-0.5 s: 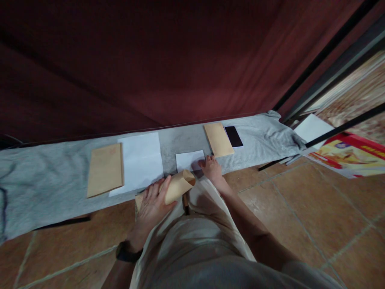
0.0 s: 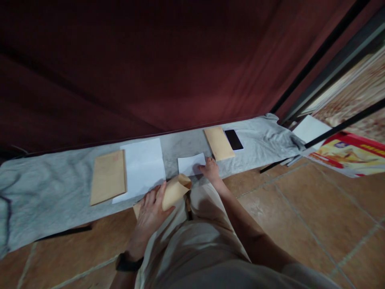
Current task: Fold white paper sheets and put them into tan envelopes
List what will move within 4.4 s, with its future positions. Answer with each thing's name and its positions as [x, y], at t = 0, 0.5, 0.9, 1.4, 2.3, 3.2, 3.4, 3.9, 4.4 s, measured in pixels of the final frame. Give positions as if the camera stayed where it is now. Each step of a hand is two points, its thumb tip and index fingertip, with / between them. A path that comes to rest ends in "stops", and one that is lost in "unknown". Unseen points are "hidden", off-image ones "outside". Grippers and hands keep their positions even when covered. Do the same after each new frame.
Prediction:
tan envelope: [164, 197] [161, 195] [160, 194] [160, 196] [175, 189] [181, 184] [181, 184] [186, 169] [188, 157]
folded white paper: [192, 165] [202, 165] [200, 176] [202, 182] [202, 179] [207, 179] [207, 179] [213, 179] [205, 174]
left hand: [171, 203]/[164, 183] [169, 201]/[159, 182] [169, 201]/[162, 181] [170, 200]/[165, 182] [181, 197]/[176, 177] [188, 192]/[185, 173] [187, 192]/[186, 173] [188, 184]/[186, 165] [203, 182]/[198, 177]
right hand: [202, 167]/[205, 162] [212, 166]/[210, 165] [213, 173]/[210, 170] [212, 177]/[208, 176] [207, 176]/[205, 178] [208, 180]/[204, 178] [209, 181]/[206, 178] [210, 174]/[210, 175] [205, 172]/[206, 174]

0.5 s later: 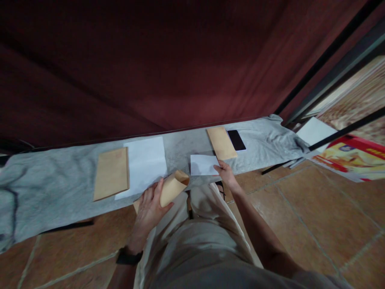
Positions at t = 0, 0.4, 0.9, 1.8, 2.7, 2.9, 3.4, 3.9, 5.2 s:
tan envelope: [162, 193] [162, 192] [162, 194] [176, 187] [183, 183] [183, 183] [188, 168] [191, 156] [190, 157]
folded white paper: [205, 165] [202, 175] [204, 181] [204, 178] [209, 179] [209, 178] [215, 179] [207, 173] hidden
left hand: [170, 200]/[161, 180] [171, 199]/[164, 179] [172, 199]/[167, 180] [182, 195]/[178, 176] [189, 191]/[187, 172] [189, 191]/[189, 172] [190, 183]/[188, 164] [205, 181]/[200, 176] [186, 179]/[181, 170]
right hand: [214, 166]/[213, 165] [215, 173]/[212, 170] [214, 177]/[210, 176] [209, 176]/[207, 178] [210, 180]/[206, 178] [211, 180]/[208, 177] [212, 174]/[212, 175] [207, 172]/[208, 173] [205, 179]/[199, 170]

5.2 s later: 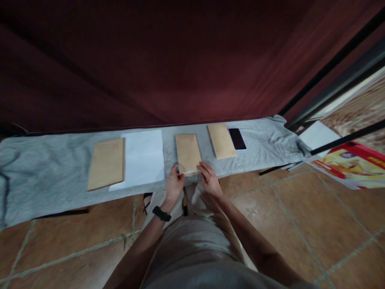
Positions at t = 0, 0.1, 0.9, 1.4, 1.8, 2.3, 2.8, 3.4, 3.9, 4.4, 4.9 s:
tan envelope: [188, 153] [188, 154] [189, 148] [189, 143] [187, 150] stops
left hand: [183, 175]/[178, 165] [183, 176]/[178, 167] [183, 162]/[180, 158] [186, 161]/[185, 158] [183, 162]/[178, 154] [185, 174]/[185, 164] [183, 173]/[185, 164] [182, 173]/[185, 168] [181, 173]/[186, 168] [183, 173]/[186, 168] [187, 173]/[190, 169]
right hand: [202, 176]/[196, 167] [203, 177]/[197, 168] [201, 161]/[200, 159] [200, 161]/[202, 161] [200, 160]/[199, 157] [198, 170]/[195, 162] [197, 171]/[193, 164] [196, 171]/[194, 166] [197, 170]/[194, 167] stops

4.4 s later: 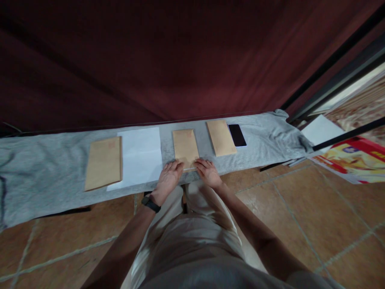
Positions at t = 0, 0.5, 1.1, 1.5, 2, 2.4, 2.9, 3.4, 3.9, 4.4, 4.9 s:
left hand: [181, 172]/[185, 166] [186, 172]/[189, 167] [183, 169]/[186, 166] [187, 177]/[188, 168] [186, 179]/[187, 168] [190, 161]/[190, 150] [195, 141]/[191, 131] [196, 142]/[192, 132] [195, 148]/[196, 139] [195, 164]/[198, 155] [193, 165]/[191, 152]
right hand: [197, 169]/[193, 165] [196, 170]/[193, 167] [196, 166]/[195, 166] [192, 173]/[190, 166] [190, 178]/[189, 168] stops

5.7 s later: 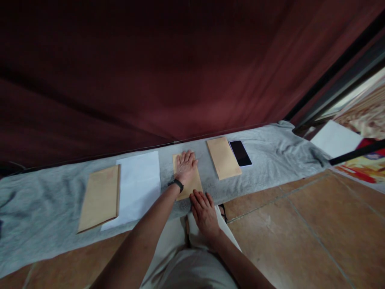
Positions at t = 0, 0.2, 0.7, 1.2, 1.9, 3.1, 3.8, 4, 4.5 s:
left hand: [195, 161]/[194, 153] [196, 163]/[195, 154] [196, 186]/[196, 174] [195, 201]/[191, 185] [187, 172]/[186, 161] [197, 193]/[199, 178] [189, 215]/[186, 196] [189, 215]/[184, 196] [183, 202]/[182, 188]
right hand: [194, 208]/[189, 195] [194, 207]/[190, 196] [195, 208]/[190, 197] [196, 209]/[191, 197] [195, 208]/[190, 196] [194, 208]/[191, 198] [200, 205]/[198, 193] [198, 206]/[196, 193] [190, 209]/[188, 196]

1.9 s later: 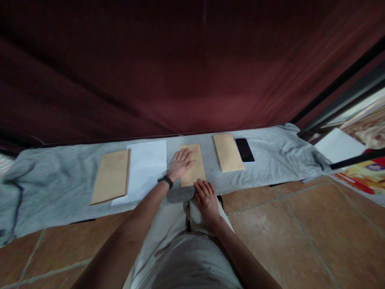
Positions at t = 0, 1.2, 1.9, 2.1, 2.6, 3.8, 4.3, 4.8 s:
left hand: [192, 162]/[192, 152] [200, 181]/[203, 169] [192, 200]/[190, 183] [191, 200]/[188, 183] [186, 188]/[186, 176] [192, 180]/[193, 170] [192, 177]/[193, 167] [192, 159]/[192, 149]

